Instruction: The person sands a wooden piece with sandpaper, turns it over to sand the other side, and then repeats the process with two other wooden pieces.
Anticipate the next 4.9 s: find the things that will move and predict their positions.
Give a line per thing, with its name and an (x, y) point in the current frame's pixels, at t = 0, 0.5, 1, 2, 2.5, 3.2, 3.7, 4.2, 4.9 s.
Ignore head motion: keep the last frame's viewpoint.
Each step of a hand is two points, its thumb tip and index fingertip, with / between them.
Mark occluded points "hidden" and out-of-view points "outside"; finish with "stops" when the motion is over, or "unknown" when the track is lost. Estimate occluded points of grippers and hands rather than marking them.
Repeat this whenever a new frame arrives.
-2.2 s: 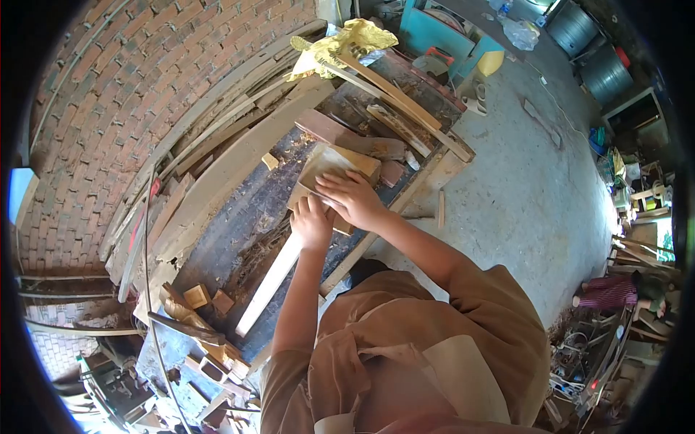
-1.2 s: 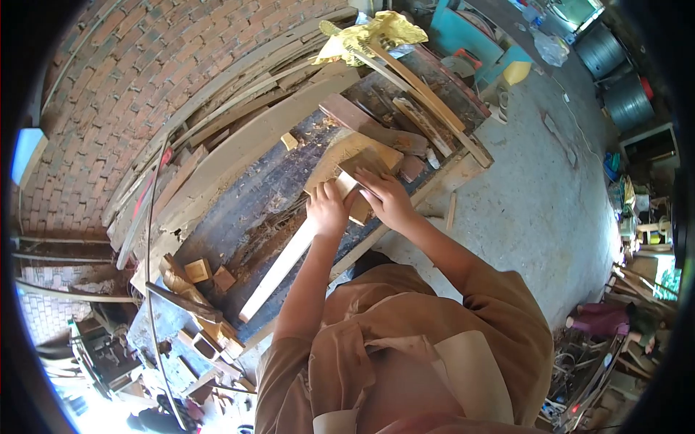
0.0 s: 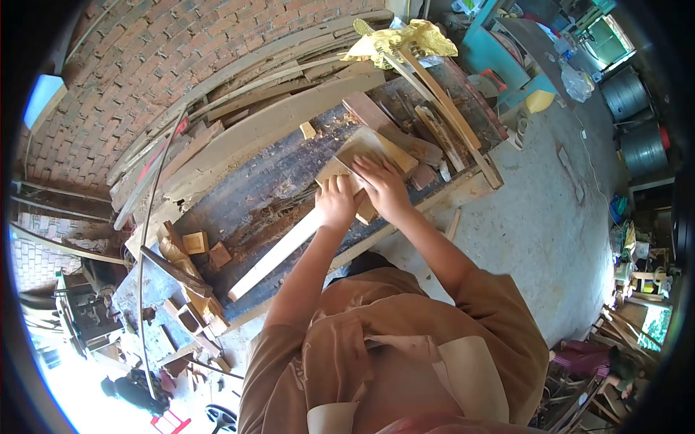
flat sandpaper pad: (363, 154) (376, 166) (374, 167) (405, 197) (414, 193) (412, 193) (365, 163) (359, 157) (364, 161)
left hand: (364, 191)/(343, 179) (363, 190)/(344, 176) (357, 190)/(341, 180) (365, 192)/(343, 174) (366, 201)/(349, 174) (367, 206)/(349, 182) (368, 197)/(345, 172) stops
right hand: (363, 182)/(356, 165) (373, 191)/(368, 175) (372, 194)/(368, 177) (407, 207)/(405, 192) (417, 201)/(416, 184) (415, 204)/(414, 189) (366, 175)/(358, 162) (361, 177)/(353, 164) (366, 182)/(360, 168)

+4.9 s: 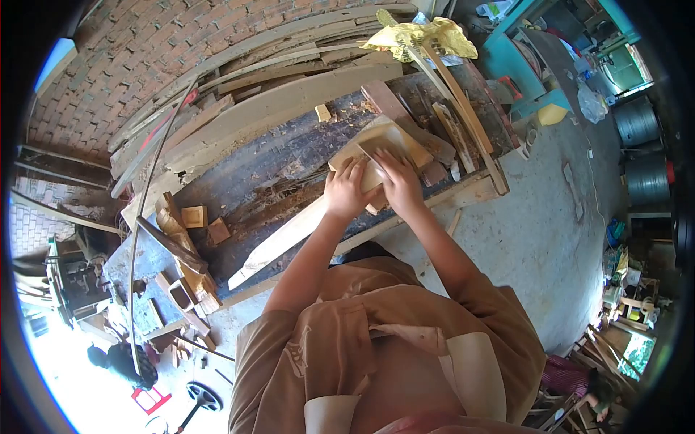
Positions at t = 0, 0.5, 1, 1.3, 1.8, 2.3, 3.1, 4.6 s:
flat sandpaper pad: (382, 151) (387, 155) (388, 164) (376, 142) (377, 144) (383, 153) (375, 141) (384, 145)
right hand: (382, 171)/(377, 157) (382, 176)/(378, 160) (384, 187)/(380, 173) (370, 160)/(365, 146) (375, 164)/(371, 150) (381, 174)/(377, 160) (370, 162)/(365, 145) (379, 167)/(377, 151)

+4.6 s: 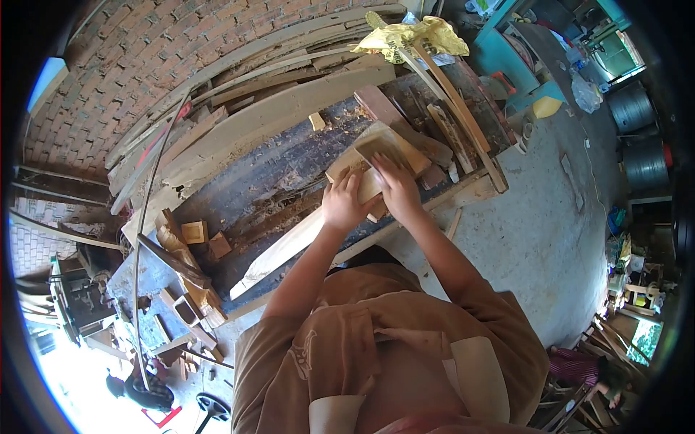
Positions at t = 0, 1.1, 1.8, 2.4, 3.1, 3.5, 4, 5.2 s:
long pale tapered wooden piece: (305, 231) (306, 240) (300, 241) (297, 230) (297, 229) (297, 230) (294, 230) (281, 241)
flat sandpaper pad: (380, 153) (382, 172) (416, 169) (416, 162) (380, 165) (383, 170) (378, 161) (368, 162)
left hand: (376, 199)/(359, 170) (369, 194)/(350, 168) (374, 191)/(352, 161) (371, 196)/(352, 167) (371, 196)/(350, 168) (372, 196)/(351, 167) (369, 196)/(351, 168) (356, 186)/(333, 167)
right hand: (376, 176)/(373, 159) (382, 200)/(375, 184) (419, 184)/(418, 177) (421, 175)/(423, 161) (382, 173)/(379, 163) (389, 179)/(386, 173) (378, 176)/(374, 163) (368, 180)/(361, 164)

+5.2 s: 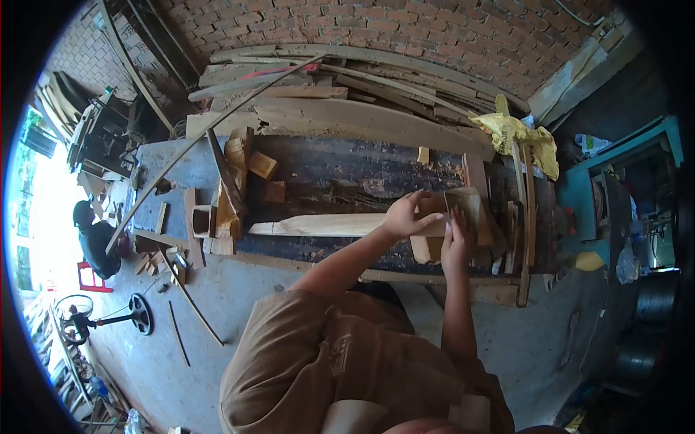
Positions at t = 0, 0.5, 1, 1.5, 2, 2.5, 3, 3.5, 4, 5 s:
long pale tapered wooden piece: (350, 225) (355, 224) (367, 222) (371, 224) (370, 225) (362, 225) (365, 224) stops
flat sandpaper pad: (458, 212) (461, 214) (514, 214) (463, 199) (466, 206) (466, 213) (467, 222) (464, 223) (462, 208) (461, 212)
left hand: (442, 223)/(430, 198) (423, 236)/(409, 207) (421, 232)/(414, 208) (444, 229)/(439, 206) stops
right hand: (449, 225)/(452, 210) (452, 226)/(456, 210) (510, 229)/(511, 221) (457, 213)/(458, 199) (458, 221)/(465, 206) (460, 226)/(461, 215) (459, 236)/(463, 222) (466, 235)/(461, 231) (467, 220)/(461, 217) (462, 225)/(458, 219)

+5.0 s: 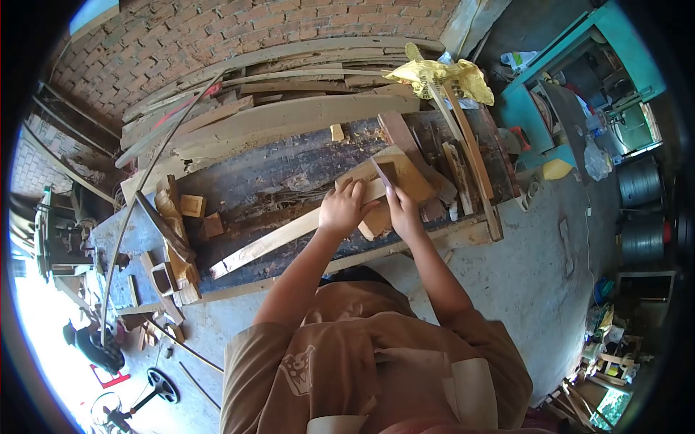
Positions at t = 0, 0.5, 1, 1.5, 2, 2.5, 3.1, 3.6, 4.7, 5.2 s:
long pale tapered wooden piece: (296, 228) (295, 226) (295, 225) (290, 226) (298, 234) (305, 212) (309, 212) (292, 220) (269, 223) (196, 229)
flat sandpaper pad: (383, 177) (384, 184) (387, 171) (370, 170) (378, 166) (402, 162) (400, 162) (374, 157) (364, 165) (351, 149)
left hand: (374, 203)/(358, 182) (372, 201)/(358, 176) (371, 199)/(357, 178) (362, 190)/(345, 173) (367, 193)/(350, 169) (390, 197)/(381, 171) (387, 194)/(378, 169) (375, 197)/(370, 169) (215, 241)/(229, 230) (143, 263)/(150, 240)
right hand: (388, 190)/(383, 185) (381, 207)/(380, 186) (380, 194)/(382, 176) (371, 193)/(366, 178) (379, 179)/(378, 172) (401, 175)/(399, 170) (398, 178)/(395, 172) (375, 173)/(374, 161) (371, 179)/(370, 164) (357, 163)/(358, 155)

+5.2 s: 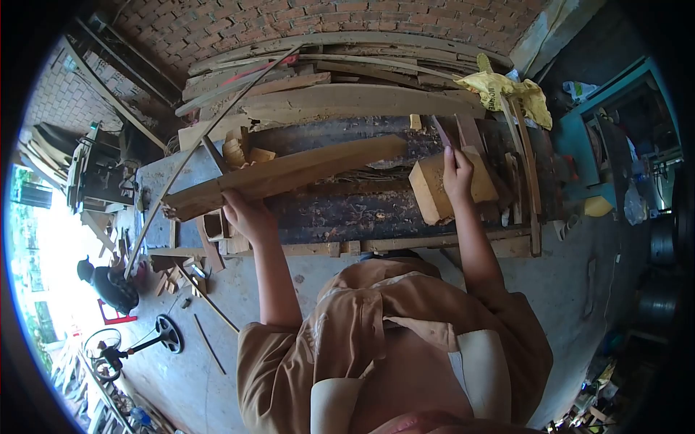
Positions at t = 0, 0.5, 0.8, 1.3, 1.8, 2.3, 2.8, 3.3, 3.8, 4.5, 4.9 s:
long pale tapered wooden piece: (288, 171) (300, 181) (292, 189) (271, 187) (279, 207) (280, 210) (272, 201) (277, 205) (266, 209) (270, 210) (273, 208)
flat sandpaper pad: (443, 135) (402, 124) (371, 130) (316, 143) (274, 188) (319, 168) (301, 150) (304, 159) (294, 167) (315, 155) (302, 159)
left hand: (222, 191)/(232, 173) (253, 201)/(257, 175) (205, 212)/(227, 180) (215, 235)/(232, 168) (226, 283)/(251, 215) (218, 269)/(248, 199) (224, 264)/(245, 197) (234, 226)/(260, 205) (229, 261)/(253, 206) (225, 237)/(242, 222) (248, 210)/(256, 209)
right hand: (447, 148)/(446, 142) (410, 135)/(408, 126) (379, 140)/(376, 132) (331, 148)/(327, 139) (295, 183)/(294, 184) (331, 166)/(328, 170) (313, 141)/(313, 149) (318, 153)/(315, 164) (310, 161)/(316, 168) (324, 148)/(330, 157) (317, 153)/(319, 160)

